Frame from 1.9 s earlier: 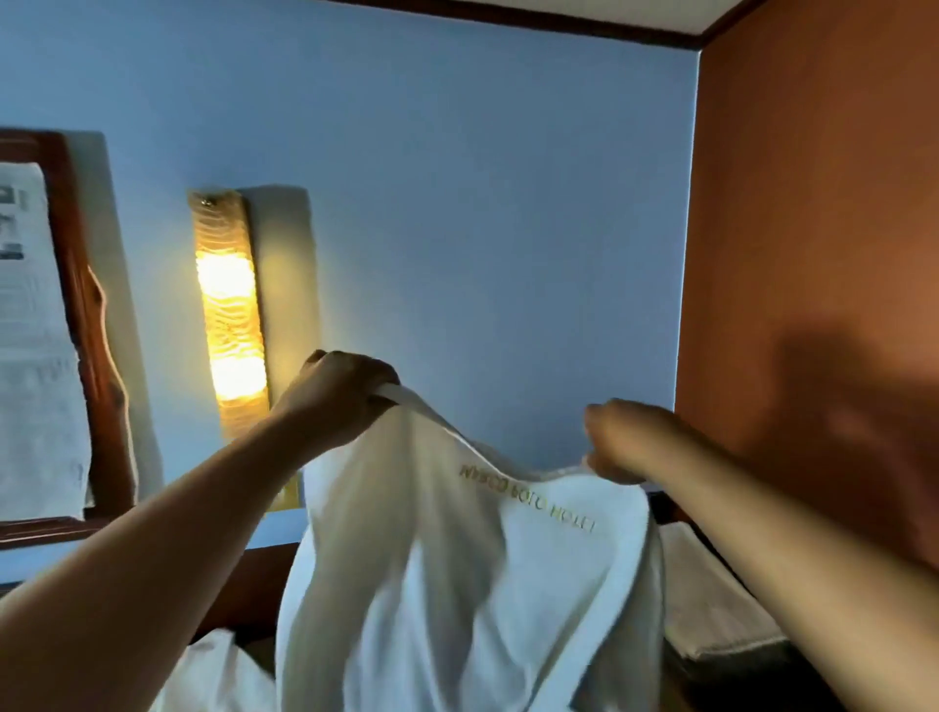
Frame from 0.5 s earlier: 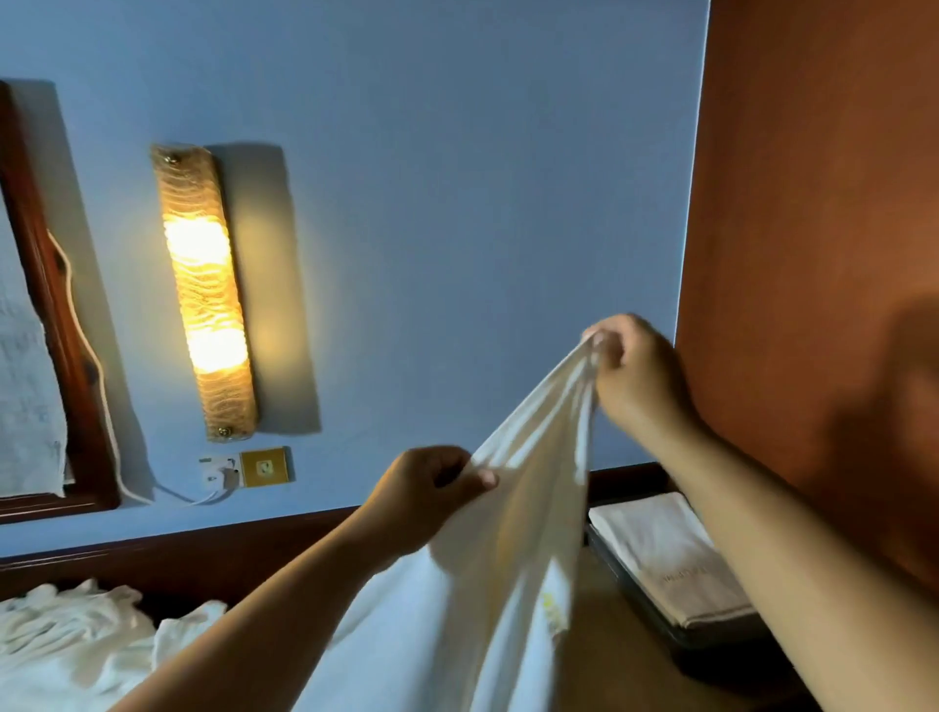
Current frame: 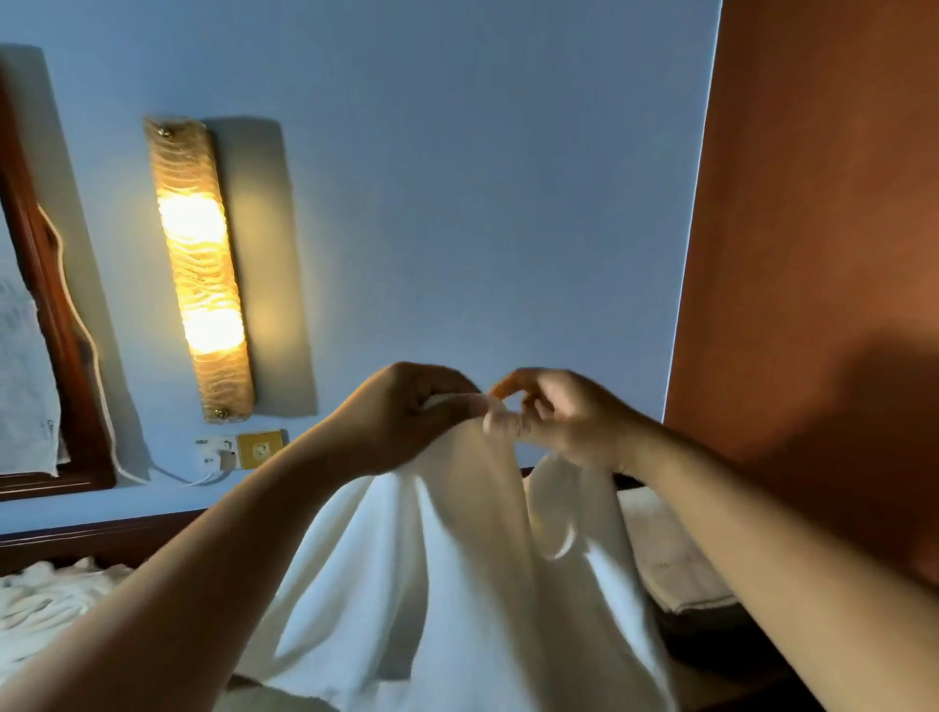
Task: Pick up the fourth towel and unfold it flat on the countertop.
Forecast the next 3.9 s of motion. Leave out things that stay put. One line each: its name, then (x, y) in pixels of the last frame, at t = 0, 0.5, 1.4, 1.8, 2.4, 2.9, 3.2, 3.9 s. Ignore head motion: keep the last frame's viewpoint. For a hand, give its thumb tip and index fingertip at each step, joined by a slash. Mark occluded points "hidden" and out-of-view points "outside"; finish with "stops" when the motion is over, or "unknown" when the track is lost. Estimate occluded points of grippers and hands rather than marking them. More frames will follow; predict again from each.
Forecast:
white towel with gold lettering: (477, 587) (505, 571) (517, 572) (505, 600) (534, 591) (582, 544) (530, 580) (500, 594)
left hand: (480, 399)/(482, 415) (410, 489)/(401, 510) (451, 455)/(444, 470) (514, 366)/(466, 390) (529, 363)/(509, 383) (351, 424)/(377, 412) (480, 363)/(500, 365) (368, 381)/(399, 382)
right hand: (481, 419)/(498, 420) (620, 325)/(622, 353) (583, 378)/(593, 404) (529, 418)/(548, 447) (552, 402)/(590, 434) (699, 357)/(690, 384) (534, 446)/(541, 423) (517, 486)/(595, 507)

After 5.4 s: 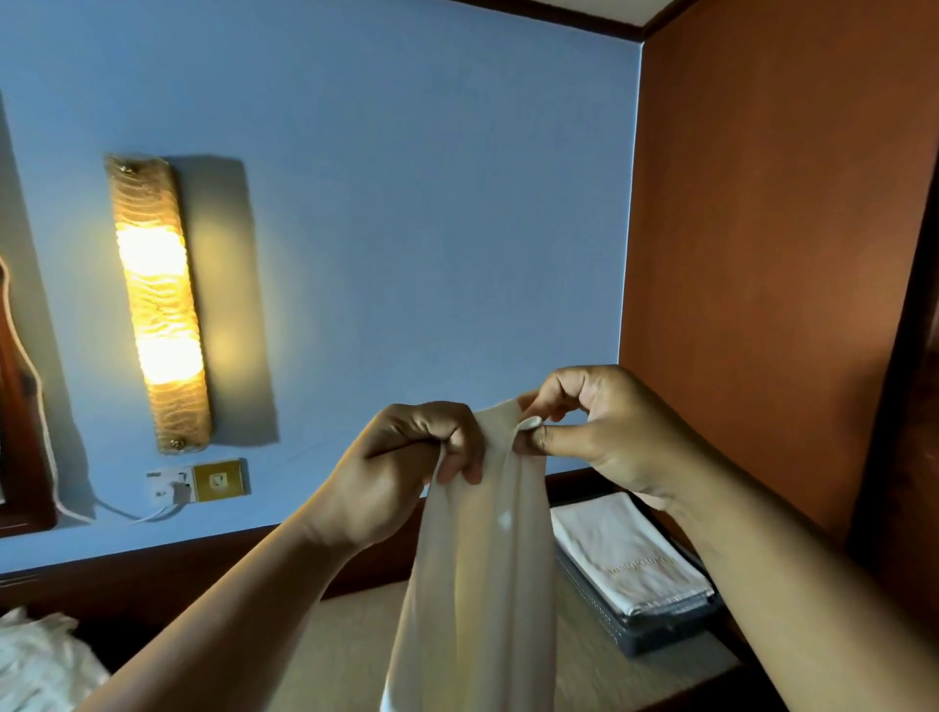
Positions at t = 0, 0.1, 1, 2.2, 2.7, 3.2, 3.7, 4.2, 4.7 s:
white towel with gold lettering: (480, 587) (483, 590) (536, 576) (509, 551) (503, 574) outside outside outside outside
right hand: (509, 445)/(525, 429) (507, 437)/(524, 419) (520, 374)/(539, 376) (512, 371)/(506, 364) (515, 328)/(523, 339) (322, 573)/(336, 574) outside outside (412, 684)/outside

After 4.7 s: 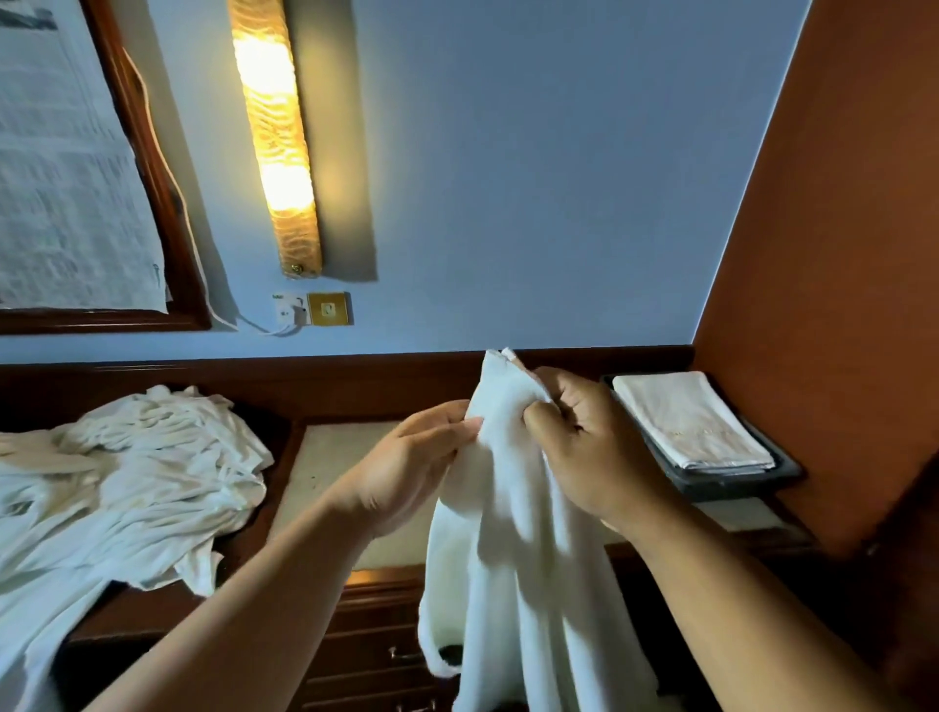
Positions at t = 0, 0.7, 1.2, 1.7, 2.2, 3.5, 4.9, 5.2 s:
white towel with gold lettering: (521, 565) (517, 592) (471, 573) (546, 582) (564, 586) (473, 635) (512, 609) (501, 599)
left hand: (483, 430)/(502, 435) (565, 424)/(584, 456) (493, 410)/(521, 436) (545, 462)/(532, 457) (565, 491)/(559, 482) (527, 463)/(512, 500) (492, 516)/(476, 522) (387, 603)/(382, 578)
right hand: (533, 412)/(519, 426) (614, 421)/(588, 403) (545, 423)/(550, 419) (553, 398)/(572, 402) (595, 390)/(615, 393) (539, 470)/(547, 480) (541, 433)/(576, 440) (519, 445)/(563, 449)

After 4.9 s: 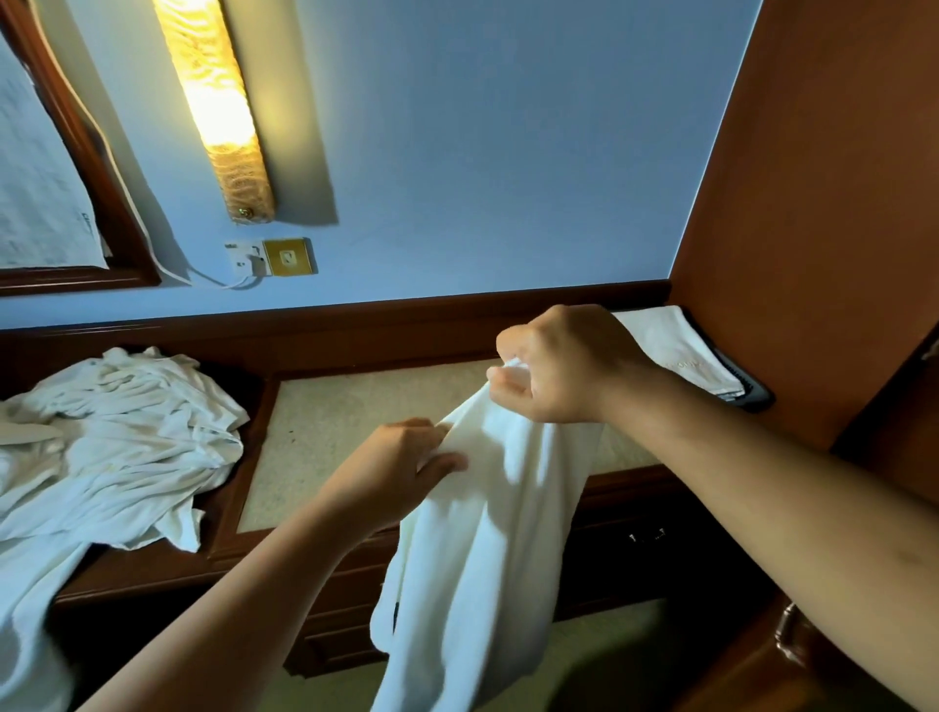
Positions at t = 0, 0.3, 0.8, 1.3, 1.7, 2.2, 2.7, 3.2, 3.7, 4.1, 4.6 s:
white towel with gold lettering: (481, 543) (475, 534) (435, 564) (497, 570) (496, 624) (479, 558) (463, 555) (401, 613) (386, 532) (388, 450) (428, 445)
left hand: (461, 456)/(445, 463) (366, 546)/(360, 522) (277, 537)/(273, 511) (445, 546)/(425, 567) (415, 590)/(401, 583) (447, 504)/(428, 493) (418, 542)/(418, 539) (188, 636)/(186, 644) (198, 500)/(191, 518) (381, 383)/(364, 406) (429, 381)/(446, 363)
right hand: (505, 368)/(541, 374) (485, 383)/(531, 385) (477, 461)/(517, 433) (452, 414)/(494, 415) (487, 421)/(529, 424) (422, 444)/(476, 437) (434, 376)/(477, 378) (537, 445)/(554, 427) (534, 430)/(550, 427) (429, 443)/(427, 407) (447, 353)/(440, 362)

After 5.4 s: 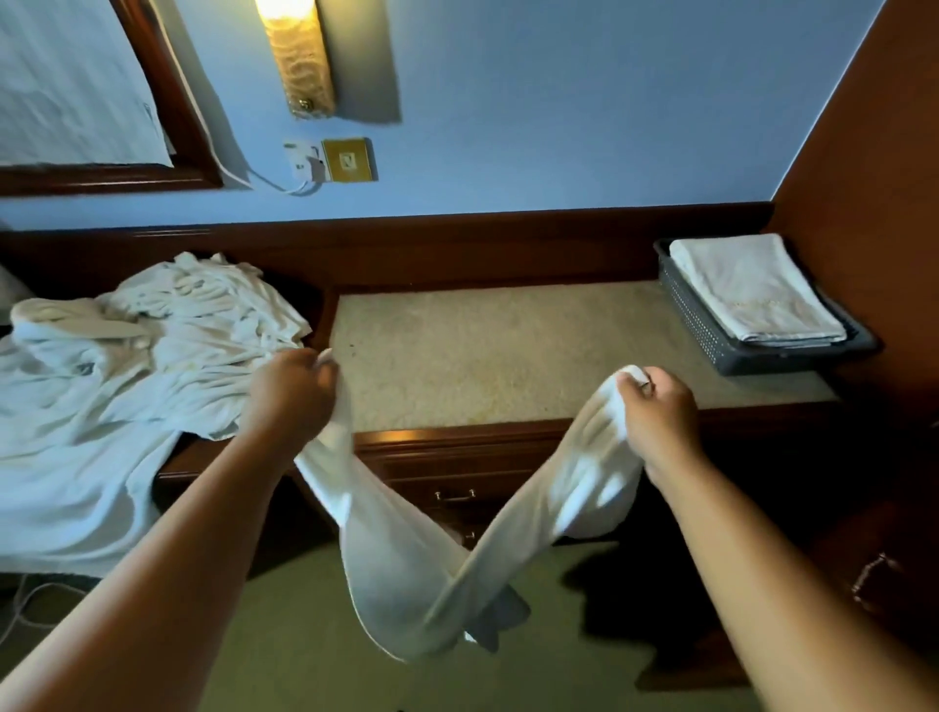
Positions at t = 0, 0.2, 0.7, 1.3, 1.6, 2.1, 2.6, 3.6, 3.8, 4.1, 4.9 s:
white towel with gold lettering: (448, 580) (436, 525) (446, 522) (503, 538) (511, 523) (471, 509) (469, 496) (483, 494) (439, 474) (433, 505) (550, 489)
left hand: (333, 354)/(327, 383) (400, 342)/(409, 369) (441, 373)/(447, 382) (476, 383)/(484, 374) (512, 349)/(503, 347) (509, 299)/(505, 301) (346, 296)/(369, 291) (337, 298)/(364, 304) (424, 328)/(444, 318) (486, 345)/(507, 332) (529, 351)/(527, 386)
right hand: (619, 377)/(620, 392) (539, 379)/(543, 387) (478, 387)/(470, 377) (514, 380)/(499, 369) (539, 356)/(560, 361) (495, 431)/(513, 451) (516, 476)/(533, 488) (592, 494)/(599, 445) (481, 447)/(501, 453) (457, 407)/(485, 393) (618, 368)/(598, 351)

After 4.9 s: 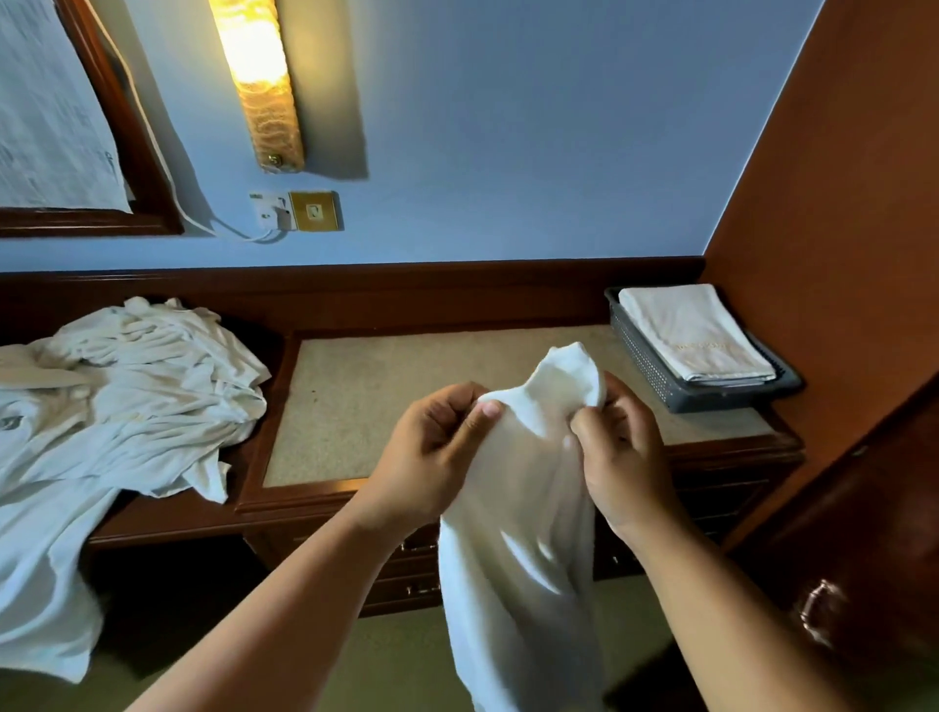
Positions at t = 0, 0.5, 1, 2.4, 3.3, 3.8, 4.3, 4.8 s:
white towel with gold lettering: (521, 536) (511, 571) (538, 515) (509, 554) (436, 576) (417, 456) (418, 386) (414, 373)
left hand: (497, 401)/(496, 434) (566, 474)/(542, 497) (504, 425)/(493, 458) (441, 563)/(435, 542) (258, 607)/(267, 602) (246, 406)/(248, 401) (306, 303)/(295, 305) (302, 311)/(294, 315)
right hand: (579, 415)/(560, 400) (592, 412)/(584, 401) (612, 364)/(598, 338) (523, 389)/(544, 397) (543, 435)/(566, 412) (571, 387)/(577, 381) (558, 297)/(563, 304) (523, 290)/(522, 291)

